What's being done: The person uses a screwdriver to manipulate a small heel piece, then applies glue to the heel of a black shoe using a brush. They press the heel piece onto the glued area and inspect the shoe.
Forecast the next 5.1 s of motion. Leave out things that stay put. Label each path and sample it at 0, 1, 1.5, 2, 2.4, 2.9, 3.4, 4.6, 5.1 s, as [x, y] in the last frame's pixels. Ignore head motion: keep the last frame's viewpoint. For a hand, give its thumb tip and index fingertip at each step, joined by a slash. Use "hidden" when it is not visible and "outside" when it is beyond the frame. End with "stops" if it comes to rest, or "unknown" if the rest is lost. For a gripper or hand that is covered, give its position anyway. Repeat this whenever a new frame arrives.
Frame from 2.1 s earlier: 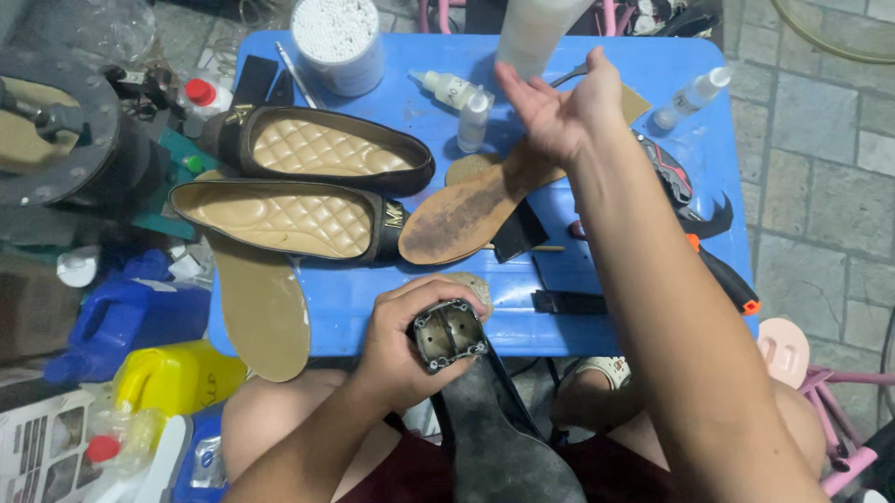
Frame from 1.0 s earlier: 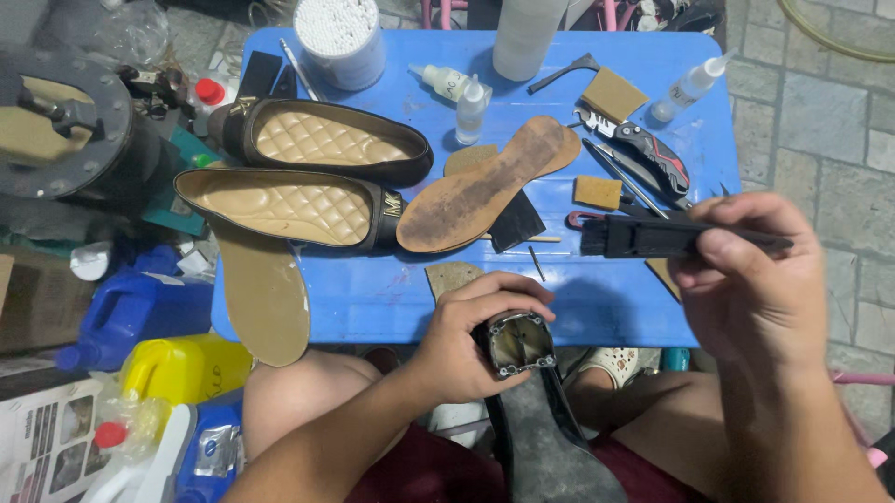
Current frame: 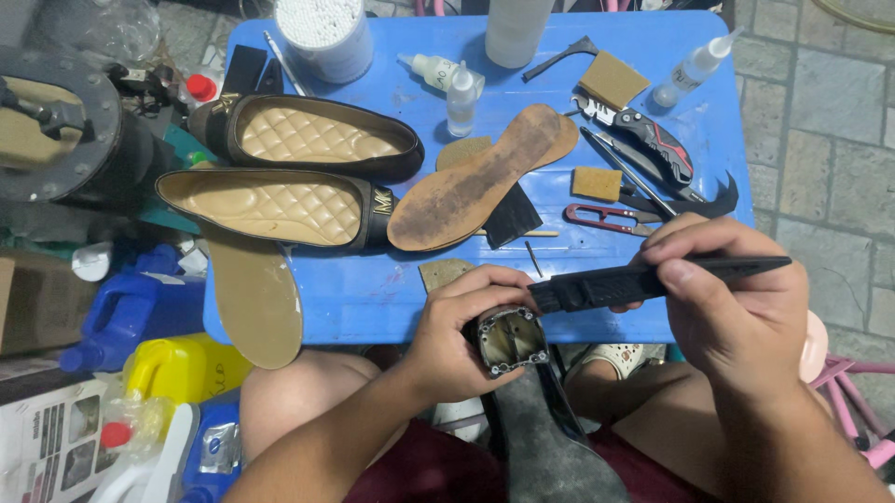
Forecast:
black block-heel shoe: [537, 416] [543, 407] [544, 403] [546, 406] [546, 408] [547, 407] [547, 407] [524, 393] [516, 377]
flat black brush: [650, 282] [655, 305] [628, 331] [605, 337] [613, 306] [602, 292] [610, 290] [743, 158] [701, 128]
left hand: [528, 359]/[530, 306] [517, 342]/[523, 296] [521, 336]/[520, 287] [535, 344]/[528, 291] [529, 343]/[533, 292] [529, 349]/[528, 291] [528, 350]/[526, 292] [491, 325]/[484, 276] [466, 312]/[442, 273]
right hand: [670, 271]/[654, 267] [668, 301]/[659, 293] [638, 327]/[632, 313] [615, 335]/[608, 321] [625, 300]/[618, 294] [618, 284]/[611, 274] [635, 275]/[629, 270] [770, 158]/[793, 155] [724, 133]/[737, 127]

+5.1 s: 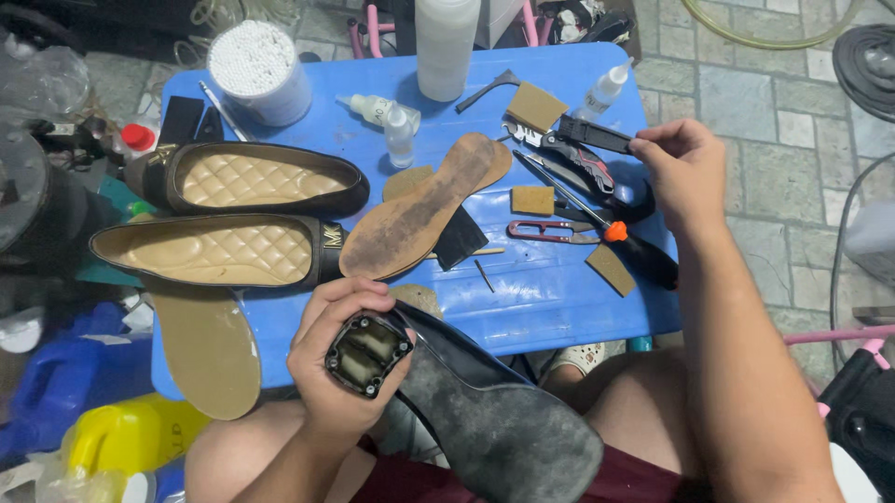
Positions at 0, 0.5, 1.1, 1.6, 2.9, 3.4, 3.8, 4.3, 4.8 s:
black block-heel shoe: [468, 394] [482, 409] [515, 356] [509, 347] [493, 304] [710, 82] [635, 98] [622, 93] [625, 93]
flat black brush: [615, 141] [582, 148] stops
left hand: [415, 336]/[386, 301] [462, 348]/[449, 298] [471, 323]/[460, 251] [437, 306]/[445, 261] [432, 289]/[379, 204] [406, 271]/[401, 255] [419, 284]/[421, 263] [416, 281]/[419, 266] [412, 279]/[413, 268]
right hand: [637, 144]/[646, 138] [575, 253]/[566, 224] [504, 330]/[492, 242] [501, 329]/[505, 239] [557, 345]/[535, 275] [711, 121]/[750, 73] [638, 122]/[664, 91] [629, 130]/[656, 85] [630, 138]/[668, 87]

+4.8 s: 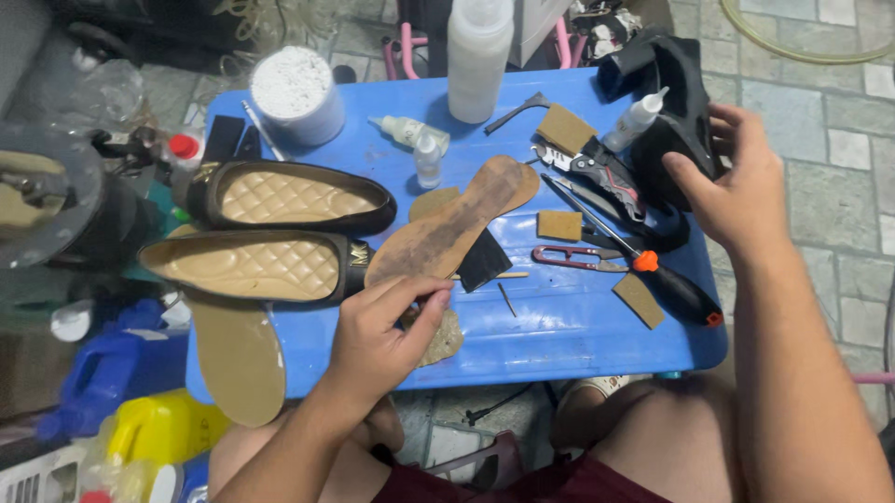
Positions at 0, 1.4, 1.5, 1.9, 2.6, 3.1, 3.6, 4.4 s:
brown ballet flat with gold buckle: [255, 267] [251, 265] [216, 252] [406, 239] [590, 263] [600, 250] [604, 248] [550, 317]
worn brown insoles, stacked: [452, 228] [452, 228] [452, 228] [452, 228] [472, 237] [465, 223] [472, 219] [459, 219]
left hand: [443, 297]/[444, 286] [249, 376]/[239, 368] [243, 369]/[240, 358] [369, 329]/[308, 240] [482, 308]/[447, 231] [455, 286]/[432, 215] [445, 273]/[436, 213] [466, 283]/[457, 214]
right hand: [671, 160]/[714, 109] [343, 304]/[333, 277] [328, 304]/[329, 279] [548, 271]/[511, 262] [669, 340]/[666, 309] [672, 327]/[667, 287] [675, 321]/[672, 288] [635, 374]/[592, 327]

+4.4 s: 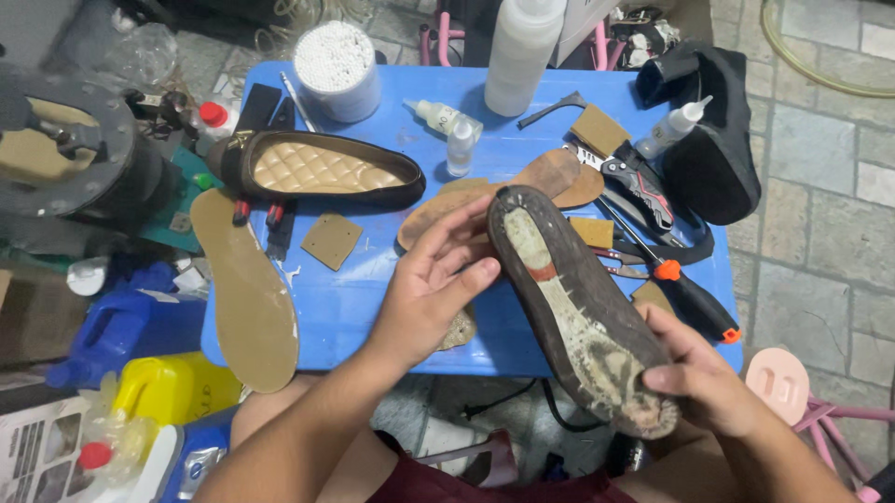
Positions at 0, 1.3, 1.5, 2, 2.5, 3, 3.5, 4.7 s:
brown ballet flat with gold buckle: [580, 307] [585, 358] [597, 324] [643, 267] [730, 223] [587, 240] [423, 248] [385, 256]
tan heel piece with pegs: [457, 330] [457, 330] [457, 330] [457, 330] [457, 330] [462, 329] [501, 360] [526, 367]
left hand: [492, 270]/[488, 200] [499, 314]/[491, 240] [492, 300]/[481, 236] [539, 340]/[521, 276] [465, 320]/[451, 283] [454, 360]/[471, 287] [490, 389]/[510, 317] [512, 388]/[531, 318]
right hand: [650, 376]/[608, 326] [644, 404]/[600, 342] [683, 365]/[644, 309] [611, 347]/[618, 290] [707, 311]/[728, 229] [624, 319]/[637, 251] [468, 272]/[425, 222] [409, 253]/[410, 225]

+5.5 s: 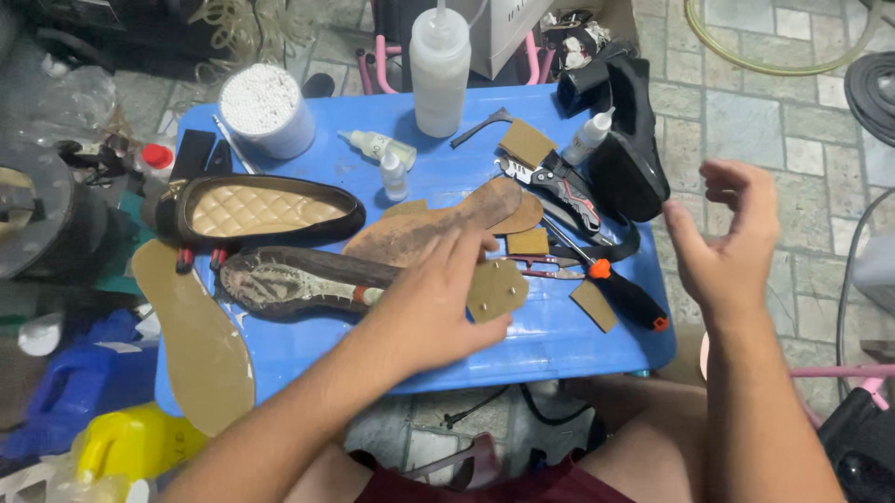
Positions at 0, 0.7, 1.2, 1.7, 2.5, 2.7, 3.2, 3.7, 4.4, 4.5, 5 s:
tan heel piece with pegs: [496, 289] [488, 161] [488, 169] [497, 141] [534, 112] stops
left hand: [502, 320]/[489, 246] [493, 179]/[462, 139] [499, 188]/[459, 148] [510, 163]/[467, 117] [535, 138]/[513, 77] [533, 130]/[520, 78] [549, 111]/[524, 58] [537, 127]/[532, 57] [520, 117]/[540, 52] [516, 127]/[537, 58] [508, 166]/[508, 139]
right hand: [675, 207]/[711, 178] [658, 233]/[710, 179] [659, 235]/[708, 182] [659, 236]/[705, 186] [658, 240]/[698, 190] [660, 244]/[700, 192] [658, 250]/[698, 200] [657, 253]/[693, 203] [655, 252]/[692, 201] [655, 253]/[691, 200] [658, 251]/[699, 203]

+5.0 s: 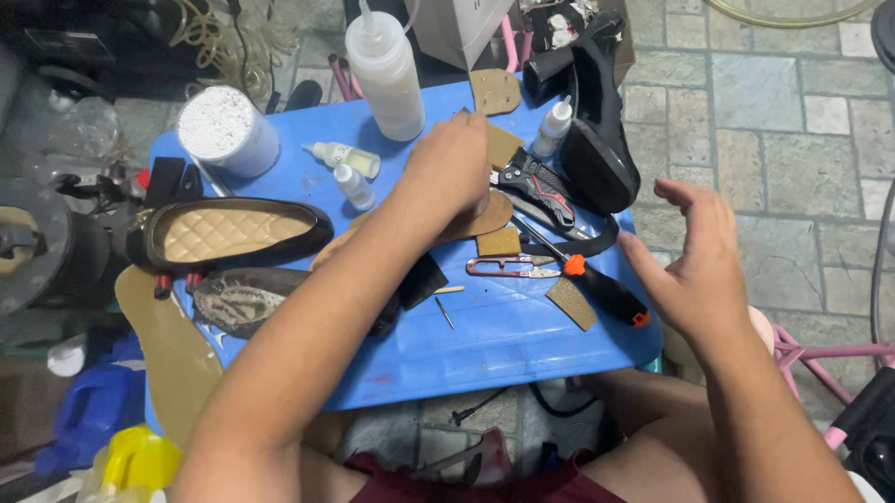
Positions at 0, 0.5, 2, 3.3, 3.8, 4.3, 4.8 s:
brown ballet flat with gold buckle: [266, 300] [266, 300] hidden [376, 360] [308, 372] [275, 394] [226, 388]
tan rubber sole: [168, 349] [168, 349] hidden [72, 397] outside [16, 493] [224, 389]
worn brown insoles, stacked: [454, 226] [446, 218] [419, 237] stops
left hand: [473, 163]/[471, 135] [432, 241]/[427, 197] unknown
right hand: [626, 240]/[664, 185] [720, 219]/[774, 180] outside [476, 410]/[468, 362] [429, 336]/[410, 336] [401, 420]/[402, 392] [363, 410]/[358, 381]

